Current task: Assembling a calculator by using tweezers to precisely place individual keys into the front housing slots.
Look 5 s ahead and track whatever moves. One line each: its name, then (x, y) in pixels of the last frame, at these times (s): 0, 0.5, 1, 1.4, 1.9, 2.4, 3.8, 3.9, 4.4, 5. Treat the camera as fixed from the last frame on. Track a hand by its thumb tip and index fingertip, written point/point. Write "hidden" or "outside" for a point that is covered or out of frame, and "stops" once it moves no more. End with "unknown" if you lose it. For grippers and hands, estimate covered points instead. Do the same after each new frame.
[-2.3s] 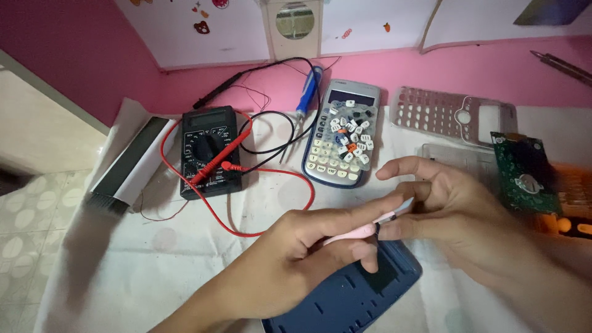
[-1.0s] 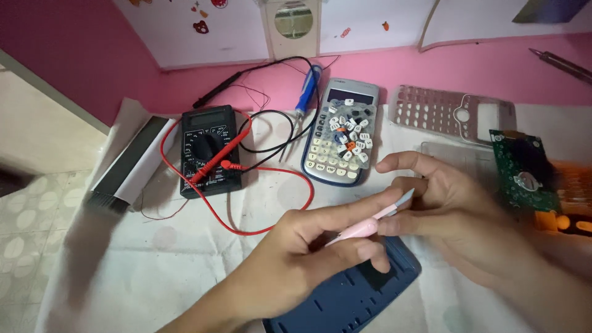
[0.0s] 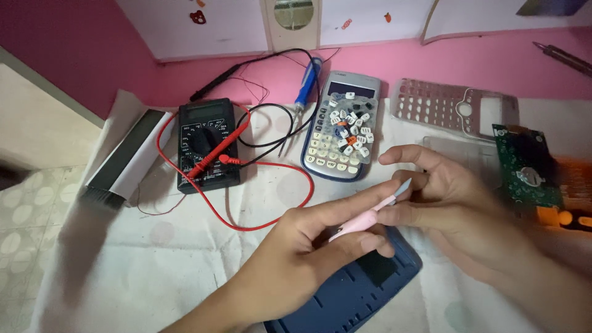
pink-handled craft tool: (368, 217) (373, 216) (386, 208) (371, 223) (328, 174) (366, 211) (364, 211) (366, 210) (352, 197) (366, 207)
small black button: hidden (393, 204) (395, 194) (397, 187) (399, 177) (390, 193) (391, 194) (392, 190) (389, 193) (385, 195)
left hand: (378, 241)/(398, 186) (379, 240)/(400, 181) (373, 232)/(394, 182) (374, 254)/(401, 193) (338, 201)/(342, 136) (380, 234)/(397, 179) (379, 233)/(393, 176) (382, 236)/(396, 175) (369, 220)/(374, 158) (382, 234)/(391, 172)
right hand: (381, 214)/(379, 162) (383, 217)/(380, 161) (380, 214)/(382, 165) (380, 231)/(380, 172) (408, 178)/(395, 169) (395, 200)/(402, 185) (384, 206)/(385, 201) (384, 203)/(399, 167) (392, 190)/(382, 172) (384, 210)/(389, 189)

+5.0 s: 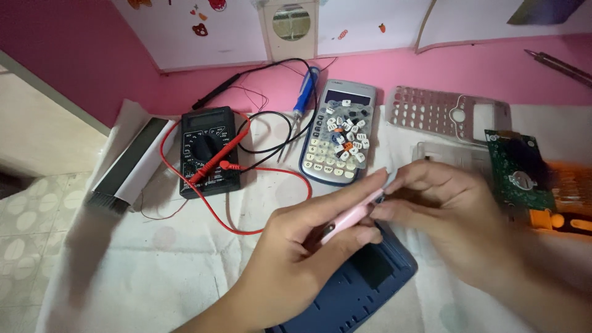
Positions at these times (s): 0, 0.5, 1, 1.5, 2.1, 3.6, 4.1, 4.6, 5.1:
pink-handled craft tool: (359, 210) (360, 215) (358, 214) (356, 215) (343, 200) (358, 220) (355, 219) (361, 221) (357, 218)
small black button: (380, 199) (382, 202) hidden hidden (377, 179) hidden (381, 207) (391, 204) (381, 208)
left hand: (374, 236)/(383, 176) (379, 240)/(387, 176) (370, 234)/(384, 180) (370, 236)/(383, 182) (356, 222)/(364, 165) (369, 238)/(390, 186) (360, 236)/(384, 189) (372, 243)/(392, 187) (362, 236)/(384, 190)
right hand: (380, 213)/(385, 193) (377, 213)/(381, 176) (379, 209)/(379, 174) (381, 205)/(385, 164) (389, 194)/(374, 171) (378, 215)/(367, 163) (374, 221)/(368, 164) (381, 215)/(372, 159) (374, 220)/(370, 164)

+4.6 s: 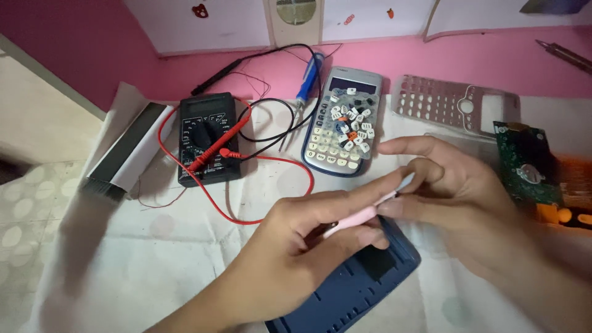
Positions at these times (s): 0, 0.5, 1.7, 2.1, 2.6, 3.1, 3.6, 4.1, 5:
pink-handled craft tool: (367, 212) (363, 209) (345, 190) (352, 196) (359, 208) (356, 205) (350, 191) (296, 153) (298, 153)
small black button: (396, 195) (385, 200) (395, 185) (388, 181) (378, 197) (386, 191) (386, 178) (354, 101) (354, 101)
left hand: (377, 235)/(401, 177) (367, 227)/(392, 179) (356, 210)/(370, 148) (362, 215)/(375, 159) (368, 224)/(392, 171) (362, 220)/(387, 173) (361, 210)/(371, 153) (310, 165)/(304, 112) (311, 166)/(307, 115)
right hand: (385, 206)/(378, 149) (378, 212)/(375, 154) (388, 201)/(396, 171) (389, 200)/(389, 174) (384, 207)/(378, 185) (385, 211)/(381, 183) (391, 194)/(388, 172) (387, 118)/(390, 115) (450, 99)/(453, 91)

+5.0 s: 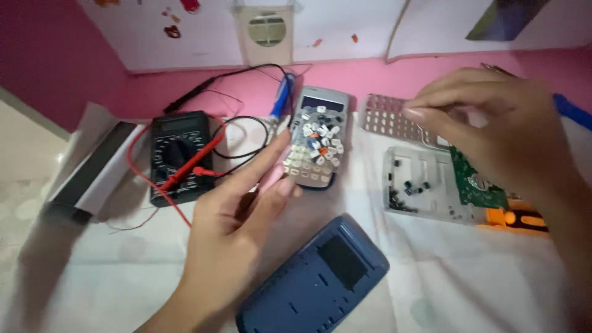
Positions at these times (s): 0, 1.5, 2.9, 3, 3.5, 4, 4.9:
pink-handled craft tool: (276, 172) (290, 177) (333, 212) (338, 218) (354, 235) (357, 237) (318, 216)
small black button: hidden (431, 191) (395, 195) (390, 199) (385, 220) (393, 216) (407, 208)
left hand: (288, 184)/(283, 135) (304, 190)/(296, 146) (338, 231)/(348, 172) (344, 238)/(353, 182) (360, 256)/(372, 210) (359, 252)/(378, 218) (318, 226)/(354, 212)
right hand: (413, 117)/(414, 110) (441, 189)/(438, 191) (395, 210)/(395, 194) (389, 214)/(394, 195) (380, 240)/(397, 204) (378, 229)/(396, 191) (403, 215)/(422, 191)

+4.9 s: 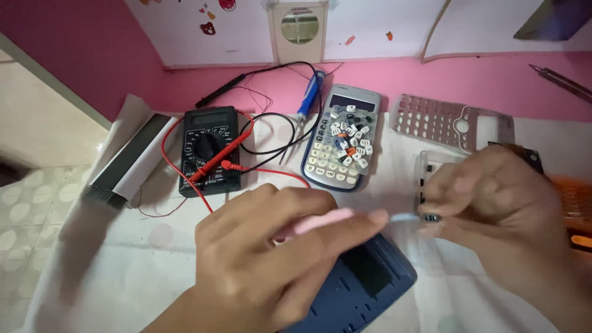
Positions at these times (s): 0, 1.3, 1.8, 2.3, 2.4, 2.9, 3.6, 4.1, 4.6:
pink-handled craft tool: (340, 216) (359, 230) stops
small black button: (431, 217) (415, 224) (412, 227) (421, 223) (423, 222) (422, 221) (412, 226) (410, 229) (415, 219)
left hand: (340, 225)/(378, 214) (357, 219)/(380, 232) (357, 230)/(380, 233) (347, 229)/(383, 229) (353, 226)/(388, 231) (355, 230)/(386, 231) (361, 229)/(384, 235) (356, 239)/(379, 236) (354, 231)/(384, 232)
right hand: (426, 225)/(448, 201) (413, 232)/(441, 204) (407, 238)/(436, 210) (422, 234)/(438, 202) (422, 227)/(445, 201) (422, 231)/(448, 204) (410, 231)/(440, 207) (410, 232)/(432, 209) (415, 228)/(446, 198)

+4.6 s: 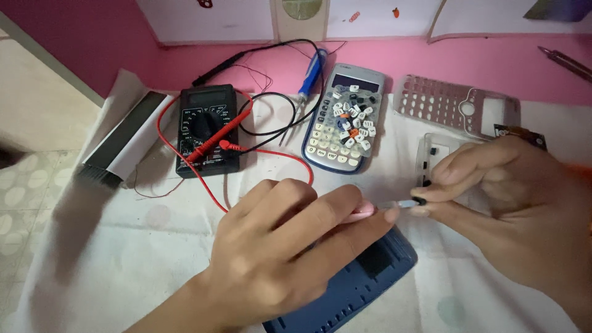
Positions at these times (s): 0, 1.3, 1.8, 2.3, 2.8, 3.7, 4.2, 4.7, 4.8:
pink-handled craft tool: (364, 209) (351, 171) (379, 202) (388, 209) (384, 207) (388, 208) (382, 205) (388, 211) (387, 210)
small black button: (419, 201) (410, 179) (405, 190) (406, 192) stops
left hand: (360, 208)/(390, 209) (346, 180)/(369, 173) (376, 216)/(388, 179) (394, 226)/(409, 173) (389, 226)/(404, 172) (390, 226)/(407, 175) (384, 221)/(401, 171) (392, 229)/(409, 178) (390, 225)/(409, 175)
right hand: (418, 210)/(452, 179) (421, 188)/(407, 174) (415, 199)/(407, 186) (412, 198)/(404, 192) (412, 201)/(406, 186) (411, 197)/(405, 181) (405, 207)/(405, 183) (407, 204)/(408, 168) (407, 205)/(403, 167)

